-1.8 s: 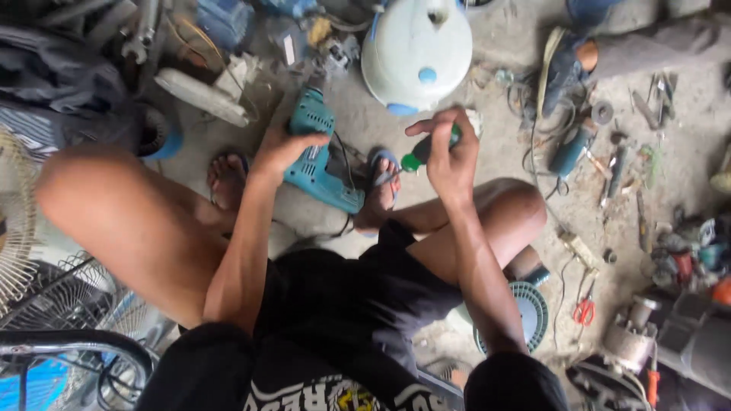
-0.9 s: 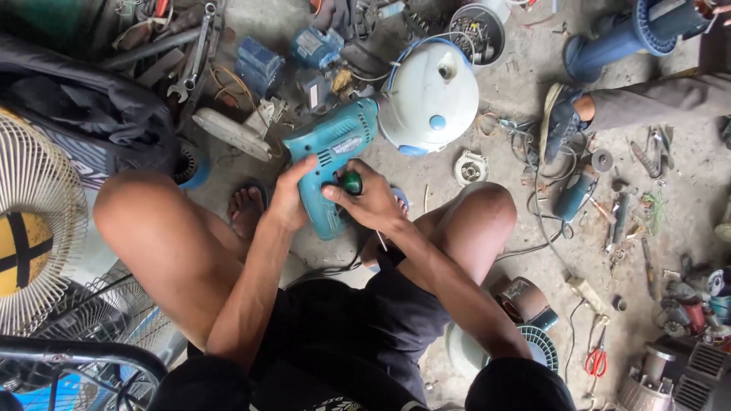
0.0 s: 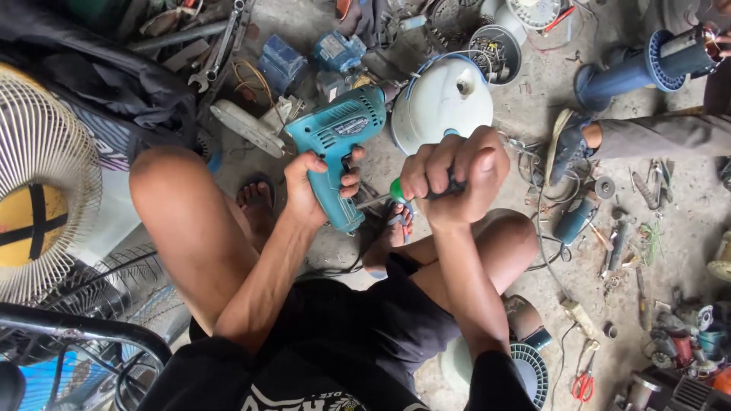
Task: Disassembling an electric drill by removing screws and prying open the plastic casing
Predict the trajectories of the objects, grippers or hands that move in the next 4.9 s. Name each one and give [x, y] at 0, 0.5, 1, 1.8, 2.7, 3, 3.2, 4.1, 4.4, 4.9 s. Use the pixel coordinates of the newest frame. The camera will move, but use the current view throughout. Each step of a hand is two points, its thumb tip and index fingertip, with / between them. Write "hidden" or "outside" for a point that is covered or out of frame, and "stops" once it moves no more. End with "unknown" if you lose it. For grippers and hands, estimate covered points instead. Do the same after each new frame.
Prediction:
teal electric drill: [336, 134] [339, 137] [328, 131] [313, 125] [314, 107] [313, 114] [313, 115] [328, 137] stops
green and black screwdriver: [418, 186] [416, 182] [403, 172] [407, 165] [374, 217] [367, 207] [363, 207] [401, 179] [396, 188] [397, 185]
left hand: [322, 167]/[354, 140] [332, 169]/[361, 137] [322, 164]/[349, 132] [312, 166]/[336, 126] [314, 195]/[320, 113] [325, 186]/[295, 80] [322, 184]/[295, 89] [318, 178]/[346, 137] [314, 180]/[340, 133] [312, 178]/[339, 134]
right hand: [500, 152]/[466, 170] [471, 154]/[454, 173] [436, 147]/[434, 156] [425, 142]/[412, 152] [368, 197]/[367, 218] [366, 218]/[343, 198] [366, 216]/[343, 200] [395, 168]/[415, 158] [403, 201]/[402, 174] [393, 170]/[399, 136]

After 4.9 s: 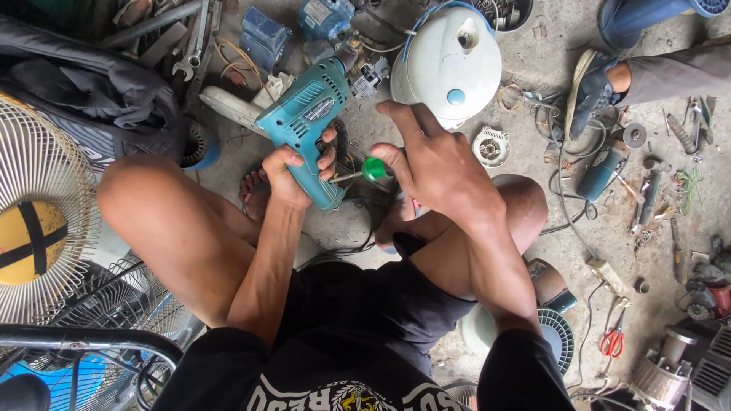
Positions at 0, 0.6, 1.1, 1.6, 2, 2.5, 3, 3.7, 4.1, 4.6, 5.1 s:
teal electric drill: [305, 116] [296, 116] [292, 114] [290, 112] [289, 113] [287, 107] [289, 107] [282, 108] stops
green and black screwdriver: [380, 168] [371, 169] [367, 163] [373, 167] [376, 169] [379, 160] [387, 158] [385, 155] [373, 155] [364, 152] [363, 150]
left hand: [297, 166]/[323, 114] [289, 167]/[315, 110] [289, 165]/[312, 108] [285, 164]/[309, 108] [283, 162]/[308, 110] [280, 159]/[307, 113] [281, 159]/[307, 105] [276, 159]/[302, 108] stops
right hand: [374, 153]/[378, 112] [369, 184]/[361, 137] [368, 166]/[360, 126] [369, 156]/[379, 123] [375, 187]/[366, 164] [378, 165]/[378, 118] [388, 137]/[396, 137] [382, 139]/[389, 95] [379, 165]/[374, 116] [367, 133]/[371, 88] [356, 161]/[362, 102]

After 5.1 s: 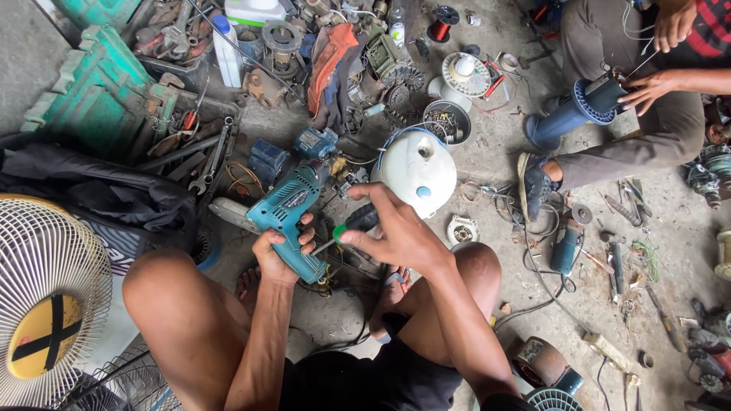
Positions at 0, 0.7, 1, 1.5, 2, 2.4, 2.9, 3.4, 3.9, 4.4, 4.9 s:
green and black screwdriver: [353, 225] [353, 225] [353, 228] [357, 225] [350, 237] [351, 238] [360, 228] [362, 231] stops
right hand: [349, 233]/[350, 193] [354, 221]/[356, 192] [360, 228]/[354, 209] [361, 214]/[360, 185] [342, 235]/[340, 201] [353, 246]/[342, 210] [365, 216]/[361, 194] [369, 206]/[359, 191] [352, 238]/[351, 212] [355, 256]/[351, 233] [355, 234]/[344, 206]

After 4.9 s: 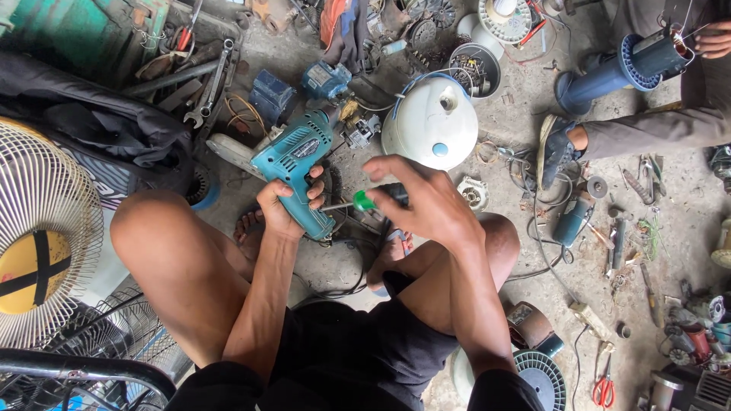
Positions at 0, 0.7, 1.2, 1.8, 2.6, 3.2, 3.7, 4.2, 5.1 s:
teal electric drill: [294, 156] [295, 160] [293, 160] [288, 158] [291, 159] [257, 154] [234, 150] [165, 170] [183, 191]
green and black screwdriver: [378, 199] [369, 194] [370, 185] [368, 188] [383, 177] [313, 193] [331, 191] [319, 221] [330, 196]
left hand: [288, 197]/[311, 157] [290, 197]/[313, 156] [287, 198]/[311, 155] [283, 198]/[308, 157] [271, 201]/[300, 168] [264, 202]/[284, 157] [270, 206]/[227, 144] [212, 252]/[131, 157] [222, 270]/[178, 213]
right hand: [372, 197]/[364, 164] [372, 217]/[356, 173] [373, 175]/[377, 140] [374, 196]/[366, 155] [358, 177]/[363, 164] [292, 205]/[320, 210] [302, 197]/[305, 199] [321, 228]/[325, 224] [326, 208]/[338, 201]

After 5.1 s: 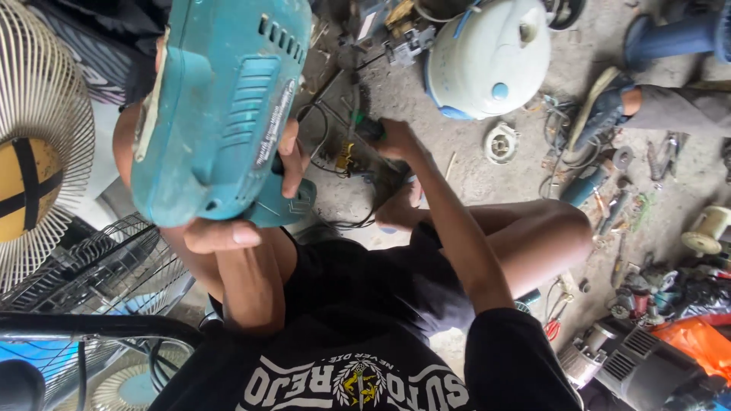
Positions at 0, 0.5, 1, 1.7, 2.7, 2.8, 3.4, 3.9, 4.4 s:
teal electric drill: [223, 108] [315, 124] [412, 152] [504, 164] [465, 171] [459, 173] [441, 158] [445, 171] [418, 174]
green and black screwdriver: [367, 126] [359, 169] [351, 208] stops
teal drill casing half: hidden hidden hidden hidden [675, 287] [671, 292] [656, 278] outside outside
left hand: [266, 214]/[216, 138] [360, 253]/[291, 134] [414, 261]/[379, 132] [500, 221]/[494, 118] [475, 230]/[492, 132] [469, 230]/[485, 134] [459, 211]/[457, 133] [437, 215]/[479, 143] [394, 208]/[466, 117]
right hand: [365, 142]/[377, 135] [343, 202]/[349, 194] [437, 144]/[407, 136] [489, 200]/[543, 102] [459, 203]/[508, 99] [457, 206]/[505, 101] [464, 196]/[508, 99] [518, 179]/[552, 86] [674, 153]/[605, 92]

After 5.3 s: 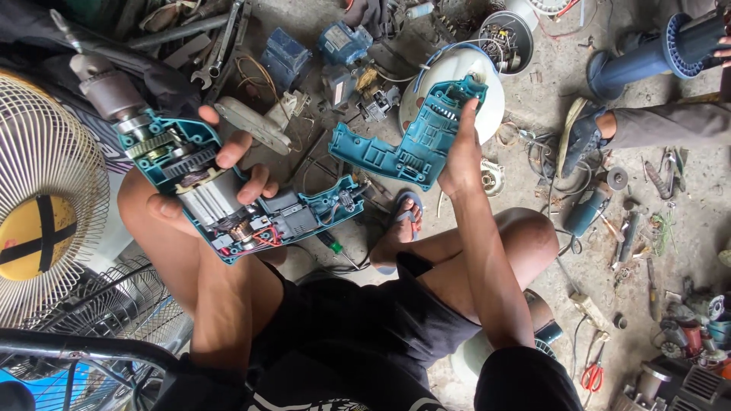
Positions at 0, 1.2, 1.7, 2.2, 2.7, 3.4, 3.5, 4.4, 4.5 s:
teal electric drill: [203, 185] [208, 181] [234, 184] [228, 177] [226, 169] [214, 157] [219, 160] [274, 172] [273, 172]
green and black screwdriver: [331, 243] [331, 243] [331, 243] hidden hidden [413, 220] [416, 229] [426, 170] [423, 169]
teal drill casing half: [419, 143] [396, 157] [369, 163] stops
left hand: [168, 207]/[210, 117] [187, 205]/[209, 114] [210, 204]/[240, 118] [199, 187]/[234, 111] [179, 164]/[232, 111] [164, 164]/[221, 122] [166, 163]/[223, 120] [244, 169]/[283, 132] [236, 172]/[283, 146]
right hand: [476, 99]/[460, 97] [421, 162]/[419, 163] [395, 189]/[394, 197] [319, 240]/[319, 225] [319, 238]/[315, 225] [380, 228]/[368, 208] [380, 236]/[369, 219] [454, 147]/[455, 139] [450, 147]/[454, 139]

